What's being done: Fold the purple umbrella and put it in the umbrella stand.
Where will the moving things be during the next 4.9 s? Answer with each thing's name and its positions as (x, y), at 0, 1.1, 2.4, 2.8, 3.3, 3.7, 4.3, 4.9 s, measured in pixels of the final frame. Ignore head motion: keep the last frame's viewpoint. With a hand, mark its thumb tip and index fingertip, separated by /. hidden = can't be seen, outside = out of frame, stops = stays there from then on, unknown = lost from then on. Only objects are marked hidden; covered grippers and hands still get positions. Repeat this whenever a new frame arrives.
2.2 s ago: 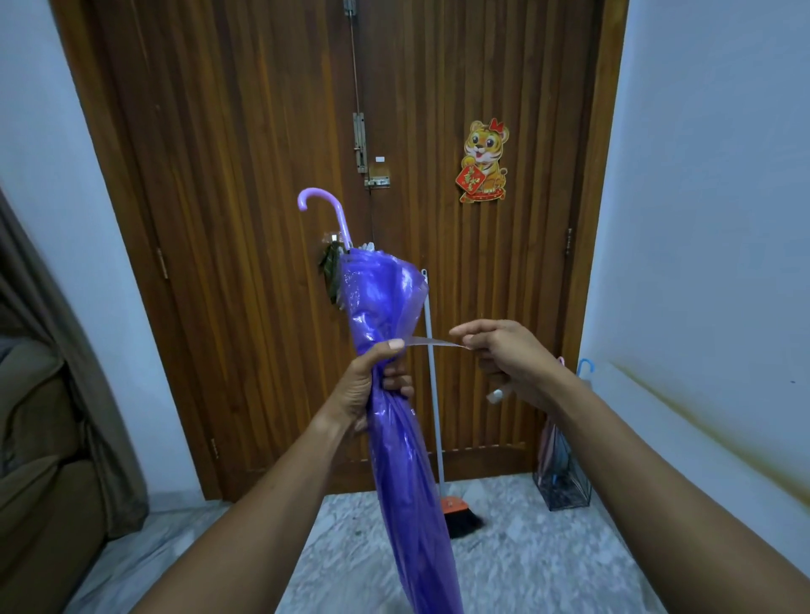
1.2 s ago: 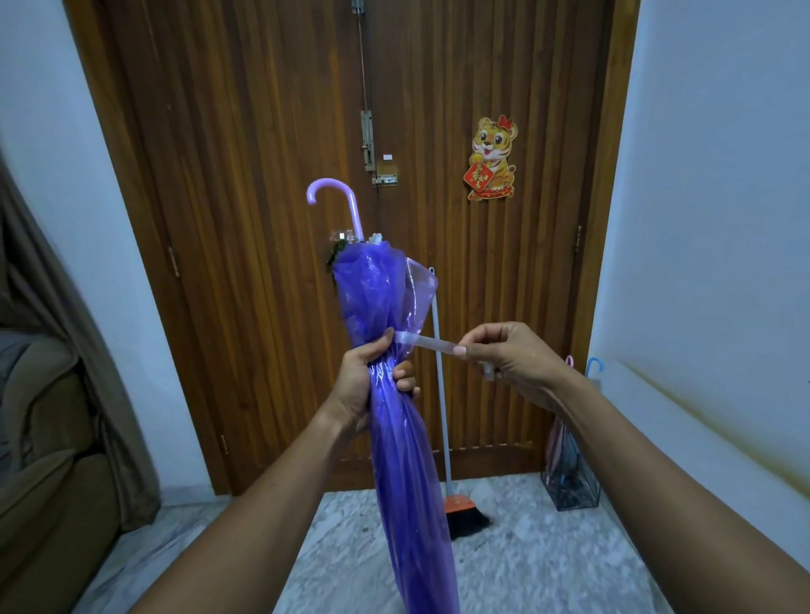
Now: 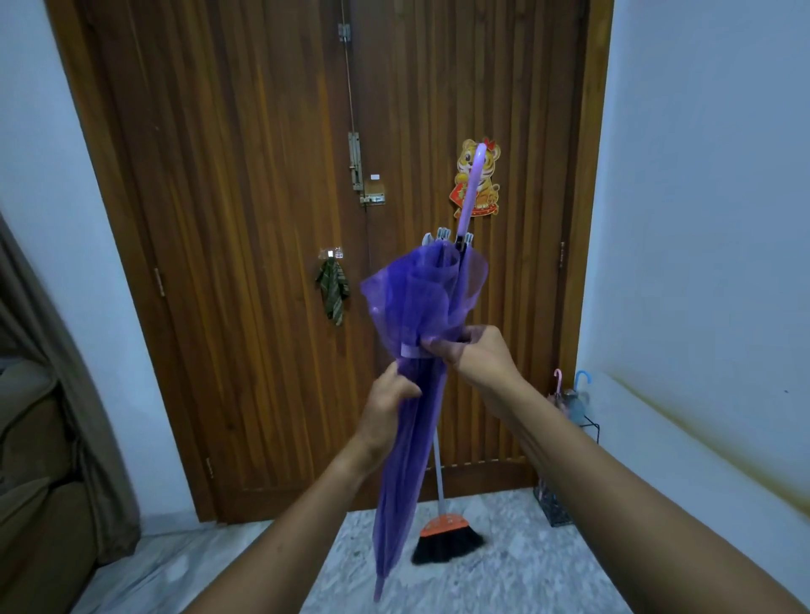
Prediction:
purple umbrella: (421, 384) (425, 378) (408, 377) (420, 381) (436, 389) (427, 389) (397, 409) (377, 415)
left hand: (426, 384)/(432, 376) (436, 413)/(445, 402) (426, 405)/(430, 398) (432, 420)/(428, 403) (440, 426)/(464, 422) (455, 425)/(441, 400) (396, 367)/(428, 414) (371, 365)/(397, 425)
right hand: (423, 339)/(428, 337) (432, 365)/(434, 345) (436, 359)/(435, 361) (450, 366)/(449, 368) (457, 366)/(445, 365) (415, 364)/(429, 365) (415, 376)/(413, 374) (396, 381)/(397, 377)

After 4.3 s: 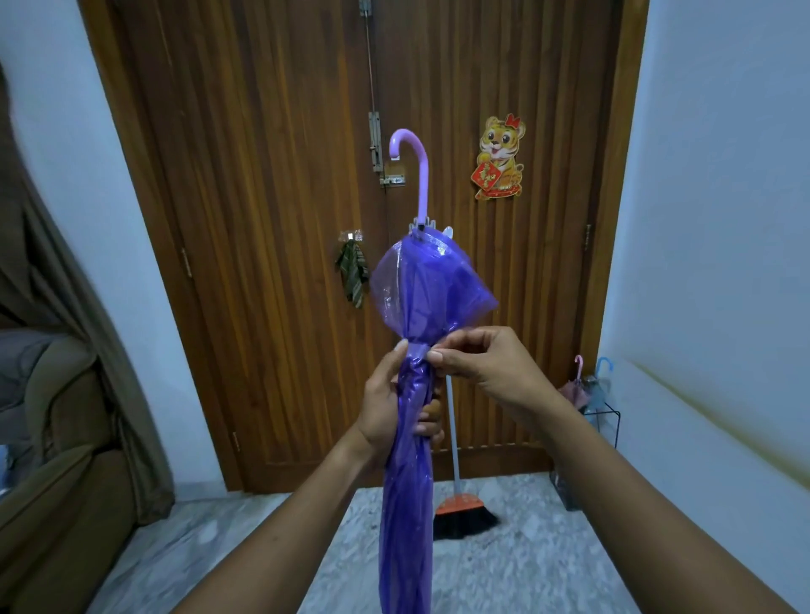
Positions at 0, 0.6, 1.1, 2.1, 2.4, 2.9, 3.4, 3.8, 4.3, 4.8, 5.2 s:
purple umbrella: (415, 386) (406, 391) (383, 379) (515, 369) (549, 353) (571, 332) (597, 315) (598, 359) (589, 422) (594, 427) (588, 420)
left hand: (414, 346)/(446, 392) (390, 343)/(415, 402) (349, 334)/(374, 394) (495, 326)/(500, 331) (544, 306)/(543, 311) (563, 297)/(561, 292) (586, 288)/(586, 279) (598, 324)/(599, 319) (590, 385)/(588, 384) (589, 387)/(588, 384) (562, 365)/(560, 367)
right hand: (434, 354)/(432, 353) (415, 359)/(416, 355) (371, 351)/(375, 342) (508, 336)/(513, 327) (549, 318)/(552, 314) (570, 304)/(569, 291) (594, 294)/(596, 286) (603, 335)/(604, 333) (595, 390)/(597, 394) (600, 395)/(602, 394) (570, 380)/(572, 381)

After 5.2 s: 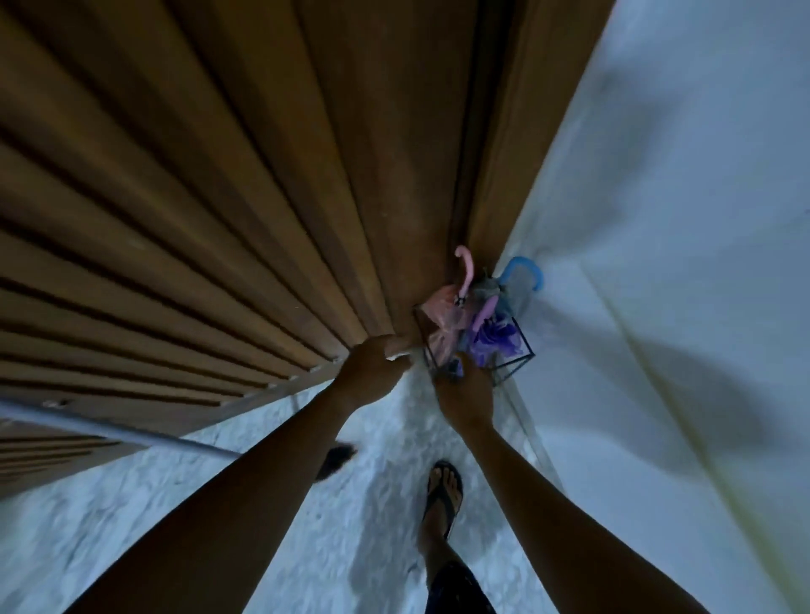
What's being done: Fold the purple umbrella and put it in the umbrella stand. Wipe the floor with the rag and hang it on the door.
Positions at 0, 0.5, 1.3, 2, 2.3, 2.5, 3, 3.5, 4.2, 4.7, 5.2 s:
green striped rag: outside outside outside hidden hidden hidden outside outside (398, 532) (419, 497) (424, 448)
left hand: (412, 358)/(412, 345) outside unknown
right hand: (434, 378)/(441, 365) outside unknown

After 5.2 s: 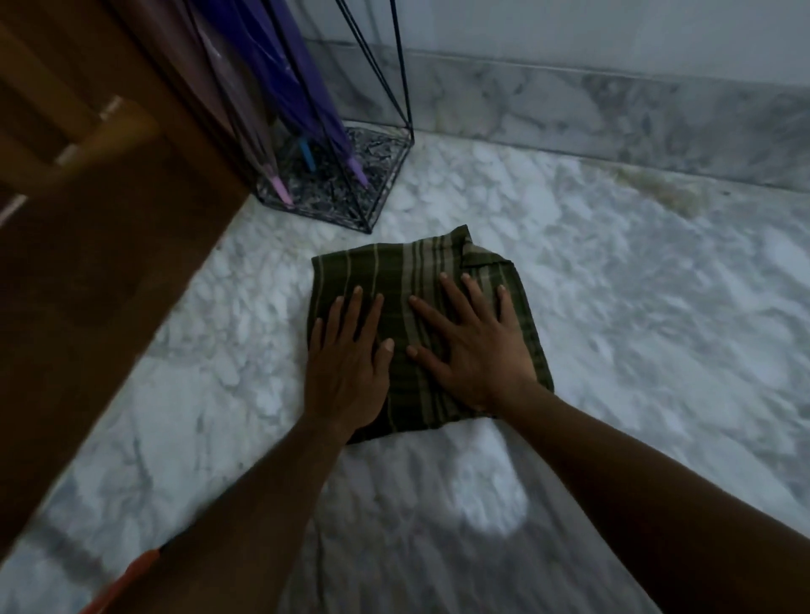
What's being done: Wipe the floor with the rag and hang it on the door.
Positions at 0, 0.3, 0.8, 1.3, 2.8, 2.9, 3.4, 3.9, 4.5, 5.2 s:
green striped rag: (415, 335) (365, 313) (438, 343) (578, 270) (766, 553) (774, 535) outside outside outside outside
left hand: (385, 339)/(374, 298) (331, 317)/(308, 283) (419, 352)/(396, 317) (554, 278)/(548, 240) (711, 550)/(699, 474) (734, 529)/(714, 453) outside outside outside outside
right hand: (414, 341)/(416, 290) (361, 319)/(364, 275) (449, 351)/(434, 304) (588, 273)/(601, 230) (783, 584)/outside (805, 557)/outside outside outside outside outside

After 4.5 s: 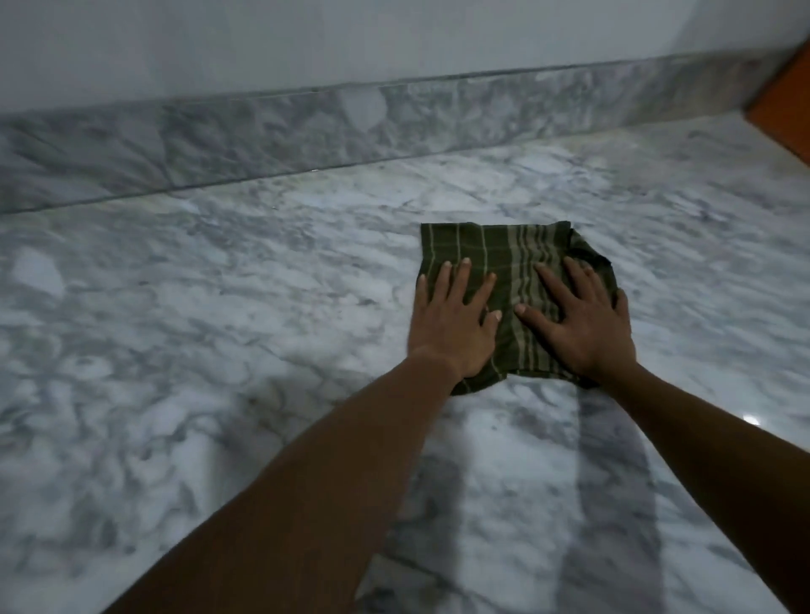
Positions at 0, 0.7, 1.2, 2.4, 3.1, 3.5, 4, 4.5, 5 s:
green striped rag: (513, 301) (269, 480) outside outside outside outside (474, 606) outside outside
left hand: (496, 308)/(488, 270) (234, 506)/(233, 439) outside outside outside outside outside/(428, 577) outside outside
right hand: (521, 304)/(540, 264) (262, 505)/(313, 400) outside outside outside outside outside/(501, 543) outside outside/(598, 603)

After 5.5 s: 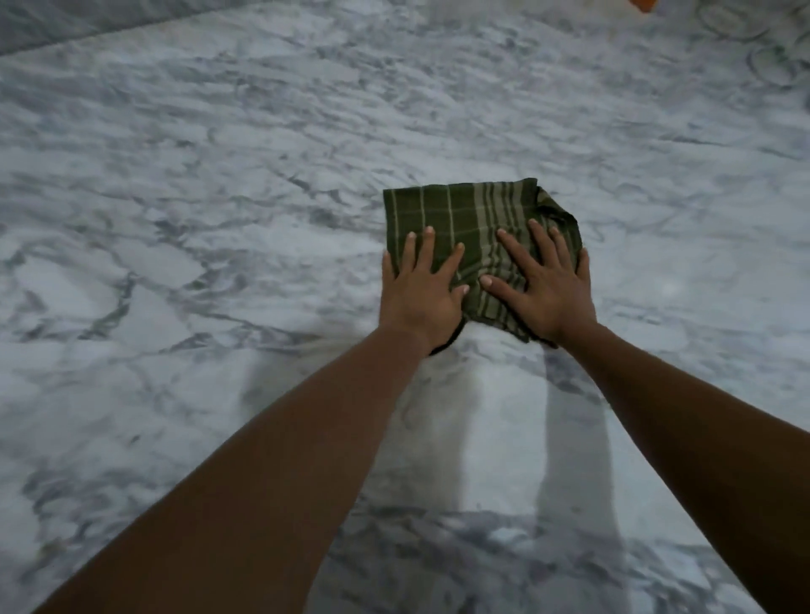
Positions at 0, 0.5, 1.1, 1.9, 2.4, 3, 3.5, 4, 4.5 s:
green striped rag: (478, 256) (315, 342) hidden hidden hidden hidden hidden hidden hidden
left hand: (466, 281)/(458, 243) (257, 355)/(271, 360) unknown
right hand: (486, 277)/(504, 231) (335, 367)/(335, 354) unknown

